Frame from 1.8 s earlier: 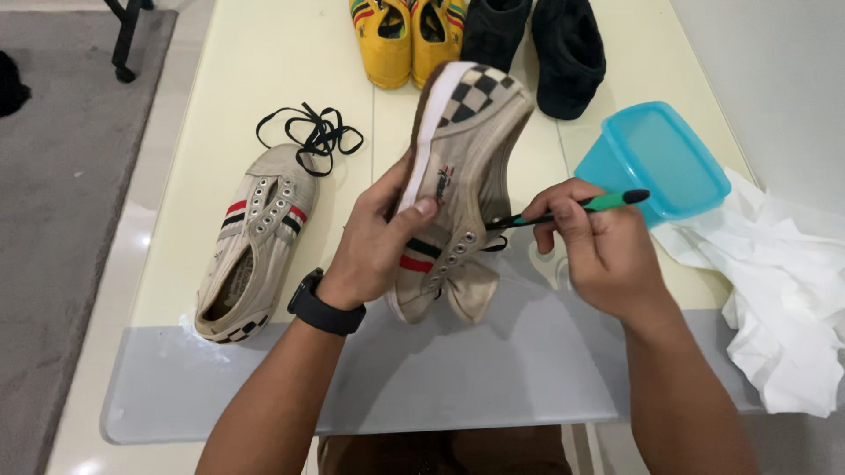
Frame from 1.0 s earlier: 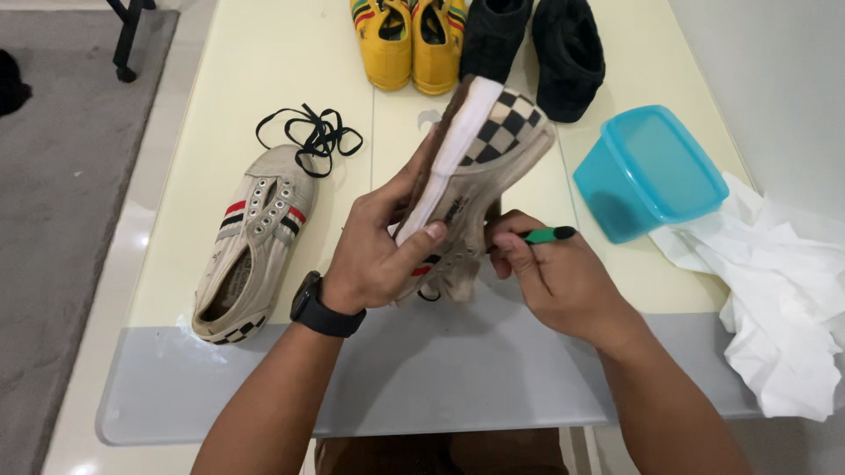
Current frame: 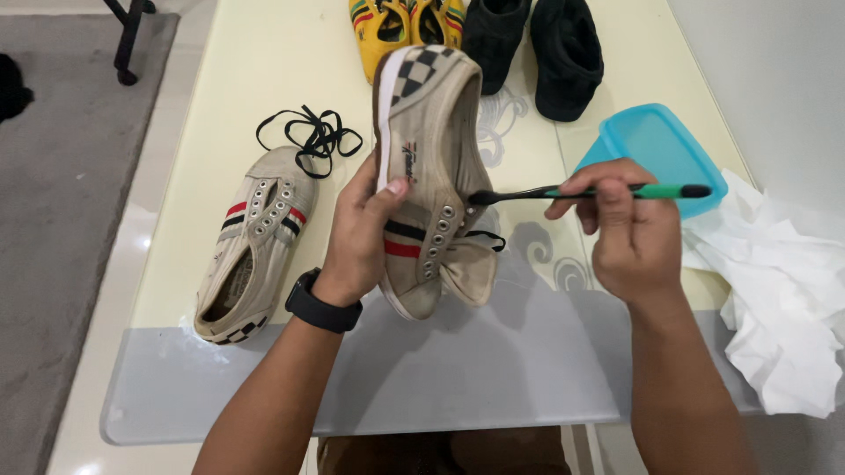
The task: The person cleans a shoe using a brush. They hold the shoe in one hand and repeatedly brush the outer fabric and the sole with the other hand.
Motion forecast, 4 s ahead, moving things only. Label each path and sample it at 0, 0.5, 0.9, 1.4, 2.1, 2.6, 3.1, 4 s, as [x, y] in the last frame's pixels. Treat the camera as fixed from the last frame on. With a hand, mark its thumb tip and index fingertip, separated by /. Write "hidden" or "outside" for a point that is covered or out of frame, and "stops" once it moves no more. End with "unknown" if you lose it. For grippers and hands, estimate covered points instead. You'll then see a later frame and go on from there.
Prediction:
beige canvas sneaker with checkered heel: [429, 178] [441, 191] [444, 192] [453, 215] [451, 214] [448, 199] [457, 206] [468, 197]
green and black toothbrush: [589, 193] [549, 218] [590, 198] [571, 211] [555, 210] [574, 208] [536, 234] [543, 225]
left hand: [406, 184]/[416, 146] [422, 192]/[433, 145] [424, 193]/[426, 142] [433, 204]/[455, 193] [436, 201]/[455, 168] [426, 196]/[442, 165] [448, 204]/[439, 145] [447, 212]/[435, 143]
right hand: [608, 184]/[566, 197] [547, 215]/[521, 232] [602, 189]/[564, 204] [574, 208]/[544, 220] [556, 213]/[523, 200] [582, 205]/[552, 218] [515, 235]/[502, 260] [520, 226]/[512, 265]

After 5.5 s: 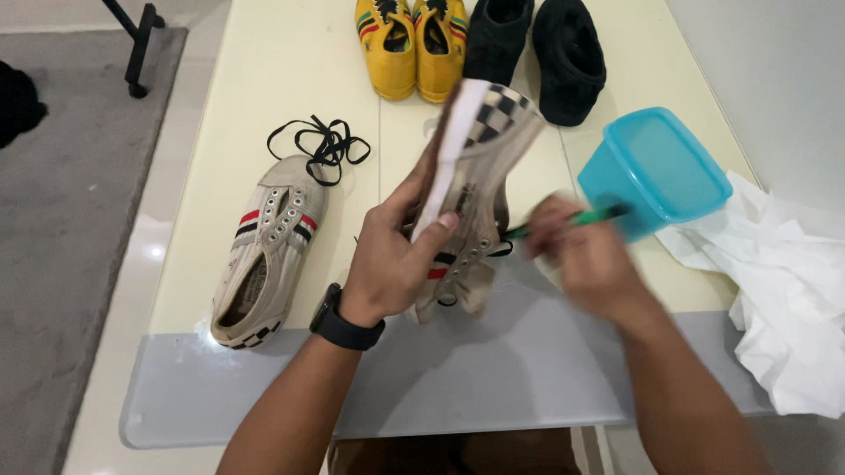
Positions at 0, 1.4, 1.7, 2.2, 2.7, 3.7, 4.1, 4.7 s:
beige canvas sneaker with checkered heel: [469, 198] [464, 207] [459, 217] [468, 234] [466, 244] [462, 226] [461, 226] [455, 211]
green and black toothbrush: [561, 223] [592, 204] [609, 189] [635, 183] [615, 191] [596, 203] [549, 234] [659, 181]
left hand: [455, 219]/[439, 144] [447, 212]/[446, 161] [443, 208]/[466, 189] [460, 216]/[483, 201] [456, 217]/[481, 211] [453, 203]/[465, 171] [460, 210]/[466, 176] [434, 197]/[452, 167]
right hand: [554, 230]/[531, 260] [605, 193]/[583, 226] [632, 179]/[607, 207] [664, 174]/[630, 196] [626, 188]/[592, 214] [616, 186]/[589, 222] [542, 238]/[537, 266] [699, 168]/[655, 202]

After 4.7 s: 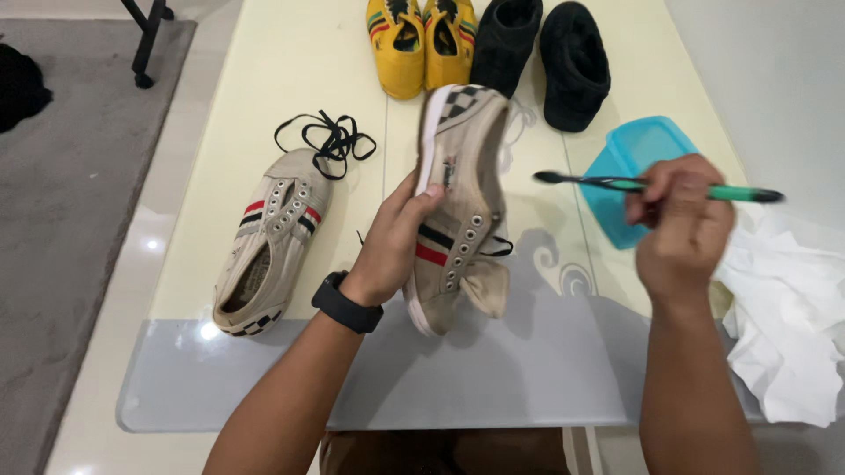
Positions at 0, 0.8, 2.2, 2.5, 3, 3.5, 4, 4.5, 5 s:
beige canvas sneaker with checkered heel: [458, 208] [388, 164] [415, 195] [433, 188] [434, 191] [449, 201] [451, 150] [441, 143] [462, 155]
green and black toothbrush: [657, 186] [684, 157] [765, 128] [734, 168] [740, 200] [734, 208] [475, 238] [466, 242] [454, 234]
left hand: [438, 194]/[456, 166] [370, 161]/[355, 138] [333, 151]/[376, 156] [351, 159]/[402, 152] [362, 155]/[400, 162] [383, 160]/[391, 184] [347, 176]/[384, 165] [340, 177]/[380, 161] [370, 178]/[406, 160]
right hand: [696, 174]/[653, 207] [672, 158]/[661, 194] [789, 106]/[754, 135] [754, 154]/[721, 175] [789, 221]/[791, 228] [741, 259]/[744, 242] [482, 244]/[478, 257] [474, 246]/[468, 270] [463, 245]/[462, 267]

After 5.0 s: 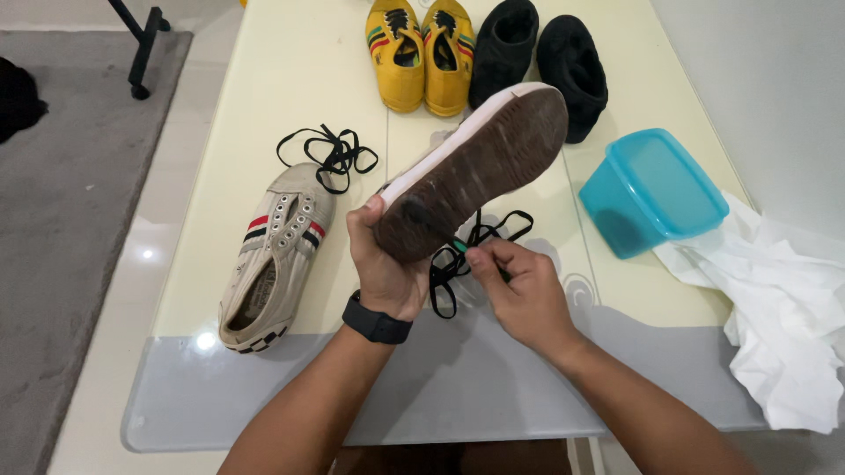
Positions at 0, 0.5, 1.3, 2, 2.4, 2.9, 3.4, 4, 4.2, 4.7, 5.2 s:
beige canvas sneaker with checkered heel: [471, 172] [466, 174] [463, 166] [450, 154] [434, 155] [434, 147] [454, 165] [452, 165] [431, 161] [451, 170] [454, 173]
green and black toothbrush: [462, 248] [472, 245] [481, 241] [434, 280] [433, 275] [448, 268] [452, 244] [471, 233] [472, 240] [471, 234] [471, 246]
left hand: [381, 195]/[415, 176] [381, 196]/[415, 184] [365, 196]/[398, 178] [350, 199]/[379, 174] [349, 194]/[380, 164] [344, 195]/[372, 165] [359, 200]/[392, 174] [356, 204]/[392, 173] [347, 193]/[381, 157] [357, 206]/[388, 179] [362, 192]/[402, 164]
right hand: [472, 259]/[471, 281] [479, 252]/[479, 275] [493, 248]/[492, 268] [448, 286]/[451, 321] [447, 277]/[446, 310] [463, 276]/[465, 304] [468, 257]/[468, 290] [483, 240]/[486, 283] [486, 248]/[489, 288] [482, 239]/[479, 278] [489, 265]/[465, 231]

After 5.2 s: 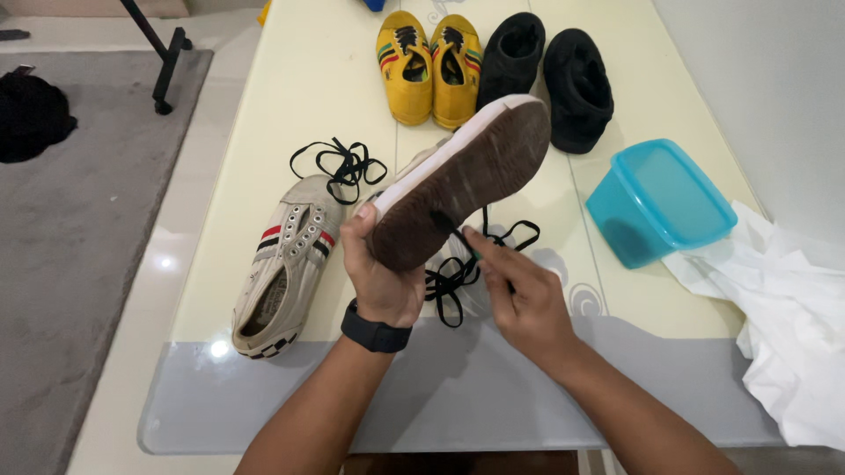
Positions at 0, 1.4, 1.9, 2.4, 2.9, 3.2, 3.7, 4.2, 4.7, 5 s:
beige canvas sneaker with checkered heel: [458, 181] [464, 189] [460, 186] [478, 189] [482, 184] [468, 185] [460, 177] [458, 181] [446, 170] [468, 177]
green and black toothbrush: [475, 252] [505, 229] [511, 222] [494, 238] [503, 241] [491, 247] [475, 241] [487, 234] [474, 249] [477, 240]
left hand: [369, 199]/[408, 172] [395, 203]/[419, 190] [378, 202]/[419, 183] [379, 206]/[420, 186] [374, 205]/[413, 191] [369, 206]/[405, 190] [362, 210]/[389, 192] [364, 201]/[399, 175] [352, 209]/[382, 187] [363, 209]/[395, 183]
right hand: [493, 271]/[469, 237] [520, 246]/[501, 217] [514, 236]/[500, 211] [506, 254]/[487, 227] [517, 260]/[493, 233] [508, 267]/[487, 240] [483, 259]/[468, 242] [496, 249]/[482, 226] [483, 268]/[470, 247] [485, 263]/[471, 237]

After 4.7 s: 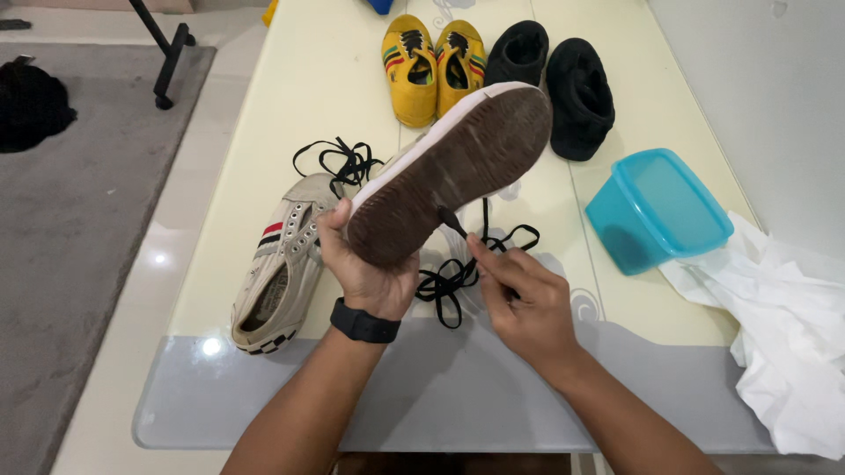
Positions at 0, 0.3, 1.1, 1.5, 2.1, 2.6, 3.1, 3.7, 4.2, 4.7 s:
beige canvas sneaker with checkered heel: [449, 173] [470, 180] [461, 183] [468, 185] [461, 184] [470, 190] [462, 193] [457, 192] [447, 180] [453, 187]
green and black toothbrush: [475, 251] [478, 242] [480, 241] [474, 250] [472, 248] [461, 266] [467, 250] [455, 253] [444, 288] [447, 272]
left hand: [355, 209]/[385, 188] [366, 209]/[398, 184] [367, 204]/[402, 181] [365, 216]/[396, 194] [370, 203]/[406, 178] [368, 215]/[396, 195] [382, 200]/[422, 175] [377, 200]/[413, 181] [350, 212]/[370, 221] [364, 204]/[393, 192]
right hand: [484, 270]/[471, 249] [485, 265]/[472, 239] [484, 260]/[468, 236] [478, 269]/[462, 245] [476, 267]/[461, 241] [467, 290]/[452, 266] [471, 270]/[456, 247] [466, 273]/[448, 250] [455, 312]/[443, 285] [454, 289]/[436, 269]

